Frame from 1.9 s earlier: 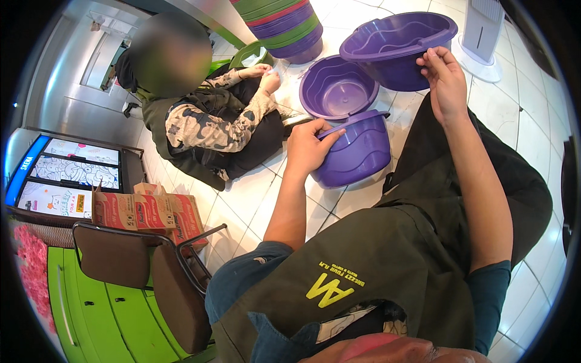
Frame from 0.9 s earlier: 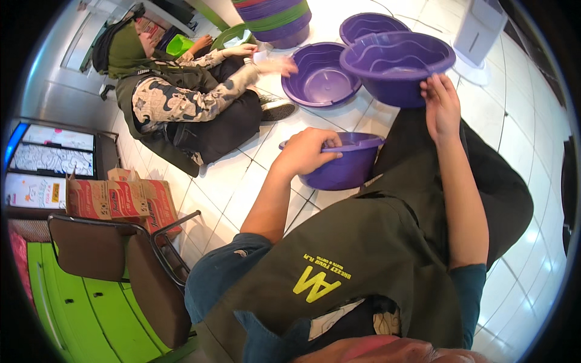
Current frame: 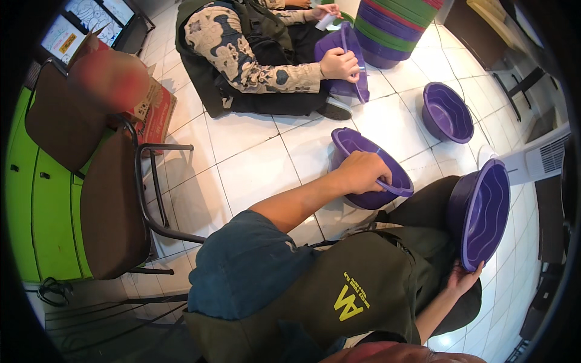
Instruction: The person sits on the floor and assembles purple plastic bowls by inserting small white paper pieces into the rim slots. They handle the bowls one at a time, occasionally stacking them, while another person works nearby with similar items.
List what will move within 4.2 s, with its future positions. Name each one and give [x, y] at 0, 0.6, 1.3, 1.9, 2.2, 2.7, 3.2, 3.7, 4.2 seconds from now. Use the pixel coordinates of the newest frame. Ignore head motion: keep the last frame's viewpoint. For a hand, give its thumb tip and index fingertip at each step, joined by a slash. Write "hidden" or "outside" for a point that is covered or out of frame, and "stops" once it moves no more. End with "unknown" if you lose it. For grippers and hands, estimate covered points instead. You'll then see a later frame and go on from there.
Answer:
purple plastic bowl: [370, 169] [317, 134] [381, 161] stops
purple plastic bowl: [478, 214] [434, 145] [461, 140] [498, 208] [493, 238] [490, 239] [488, 252] [494, 255] [494, 255]
white printed sticker: hidden hidden hidden hidden hidden hidden hidden [460, 132] [504, 223]
left hand: [381, 188]/[386, 181] [355, 101]/[331, 96] [452, 155]/[446, 132] [395, 79]/[390, 70] [362, 82]/[357, 70] [380, 82]/[374, 82] [397, 72]/[390, 77] [459, 109]/[454, 123] [508, 203]/[512, 198]
right hand: [482, 260]/[479, 249] [468, 194]/[460, 186] [468, 192]/[496, 178] [517, 240]/[524, 241] [512, 267]/[519, 271] [500, 276]/[509, 275] [481, 308]/[489, 292] unknown

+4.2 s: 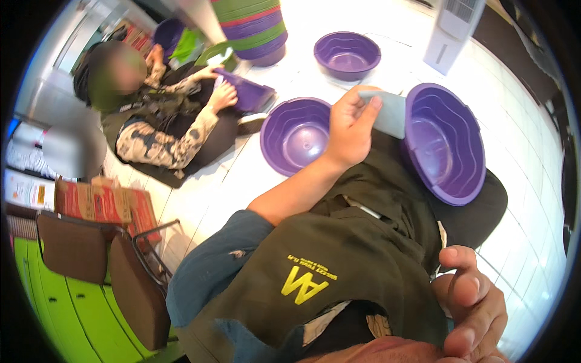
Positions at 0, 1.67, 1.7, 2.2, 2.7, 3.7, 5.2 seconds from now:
white printed sticker: [385, 113] [416, 176] [415, 176] [405, 171] [402, 180] [397, 190] [394, 204]
left hand: [370, 96]/[376, 88] [415, 183]/[429, 166] [415, 183]/[428, 167] [412, 178]/[420, 151] [400, 178]/[418, 154] [399, 187]/[416, 169] [394, 203]/[415, 192]
right hand: outside [426, 176]/[438, 173] [425, 175]/[437, 172] [417, 175]/[426, 171] [410, 180]/[415, 177] [407, 186]/[411, 186] [402, 202]/[405, 192]

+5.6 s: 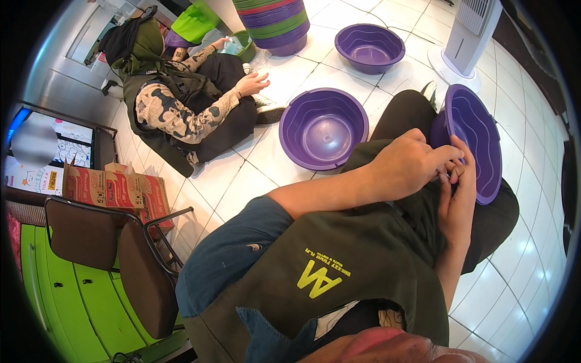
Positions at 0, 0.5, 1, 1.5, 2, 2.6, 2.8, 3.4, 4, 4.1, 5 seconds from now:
white printed sticker: [438, 175] [437, 169] [440, 149] [440, 147] [437, 154] [444, 145] [446, 147] [442, 152] [449, 156] [448, 155] [452, 167]
left hand: [437, 174]/[458, 159] [439, 172]/[457, 150] [442, 153]/[458, 130] [443, 149]/[458, 127] [439, 158]/[457, 139] [433, 139]/[462, 122] [437, 141]/[465, 125] [435, 151]/[456, 138] [447, 159]/[454, 154] [450, 162]/[456, 155] [453, 165]/[456, 160]
right hand: [444, 175]/[450, 168] [446, 170]/[452, 170] [448, 153]/[454, 151] [447, 150]/[453, 147] [445, 159]/[449, 150] [443, 154]/[460, 142] [445, 156]/[461, 142] [449, 160]/[460, 162] [455, 161]/[467, 157] [456, 161]/[468, 157] [460, 163]/[472, 161]

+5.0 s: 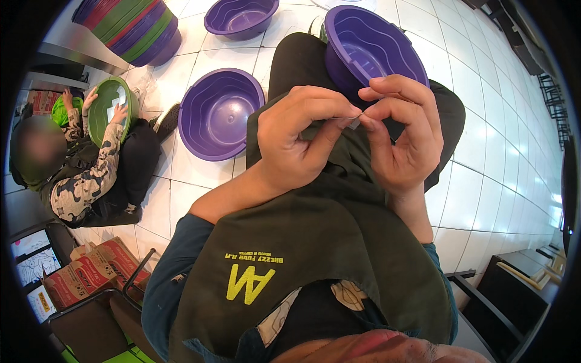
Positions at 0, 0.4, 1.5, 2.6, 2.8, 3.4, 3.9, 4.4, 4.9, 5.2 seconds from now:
purple plastic bowl: [375, 52] [375, 52] [375, 52] [375, 52] [375, 52] [375, 52] [375, 52] [375, 57] [381, 82] [377, 83]
white printed sticker: [347, 122] [344, 116] [349, 120] [355, 91] [376, 128] [371, 113] [354, 102] [431, 121] [417, 128] [408, 107]
pale blue sticker backing paper: hidden hidden hidden [304, 69] [252, 62] [106, 95] hidden hidden hidden hidden
left hand: [348, 116]/[348, 111] [346, 111]/[347, 104] [339, 114]/[348, 108] [273, 74]/[276, 70] [226, 71]/[227, 69] [110, 96]/[108, 105] [323, 99]/[324, 68] [355, 87]/[373, 67] [375, 35]/[399, 27] [369, 38]/[394, 28]
right hand: [356, 112]/[370, 105] [357, 105]/[371, 100] [355, 112]/[366, 104] [410, 104]/[406, 97] [423, 104]/[424, 98] [387, 93]/[399, 86] [360, 100]/[380, 66] [437, 126]/[460, 117] [432, 121]/[493, 112] [423, 100]/[490, 98]

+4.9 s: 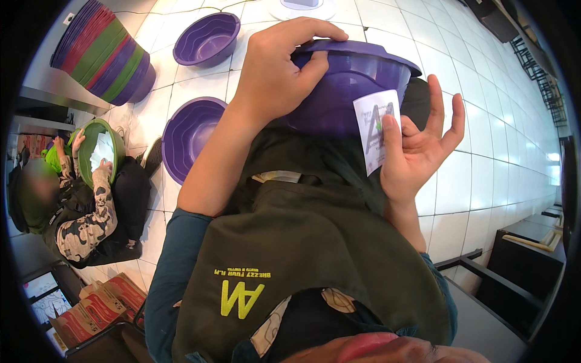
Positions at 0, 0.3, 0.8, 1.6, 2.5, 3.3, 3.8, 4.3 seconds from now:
purple plastic bowl: [343, 87] [340, 90] [334, 86] [340, 89] [335, 90] [332, 91] [313, 87] [310, 83]
white printed sticker: [377, 130] [363, 111] [353, 92] [360, 95] [350, 94] [335, 101] [317, 100] [324, 88]
left hand: [317, 48]/[339, 33] [313, 53]/[335, 36] [313, 54]/[335, 35] [335, 64]/[341, 41] [330, 66]/[336, 47] [316, 72]/[328, 52] [295, 69]/[305, 46] [297, 68]/[306, 47]
right hand: [391, 119]/[455, 94] [377, 101]/[449, 81] [366, 78]/[434, 57] [372, 82]/[429, 55] [355, 78]/[399, 45] [335, 136]/[347, 70] [320, 135]/[322, 67] [322, 115]/[346, 51]

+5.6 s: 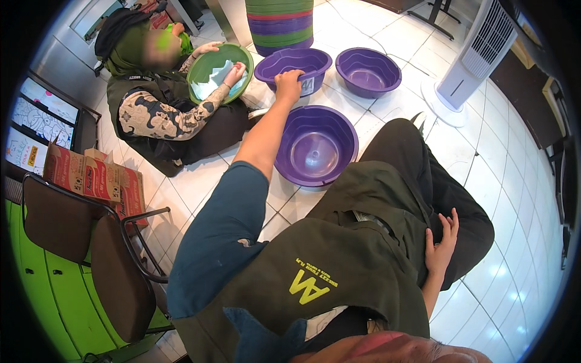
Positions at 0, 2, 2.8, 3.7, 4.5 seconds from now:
purple plastic bowl: [316, 146] [299, 131] [405, 175] [407, 178] [422, 161]
purple plastic bowl: [292, 72] [306, 82] stops
left hand: [300, 82]/[305, 75] [313, 152]/[310, 143] [389, 135]/[387, 131] [398, 141]/[397, 136] [395, 139]/[397, 130]
right hand: [432, 231]/[442, 216] [429, 229]/[437, 219] [394, 225]/[422, 186] [397, 212]/[423, 191] [444, 204]/[474, 172]

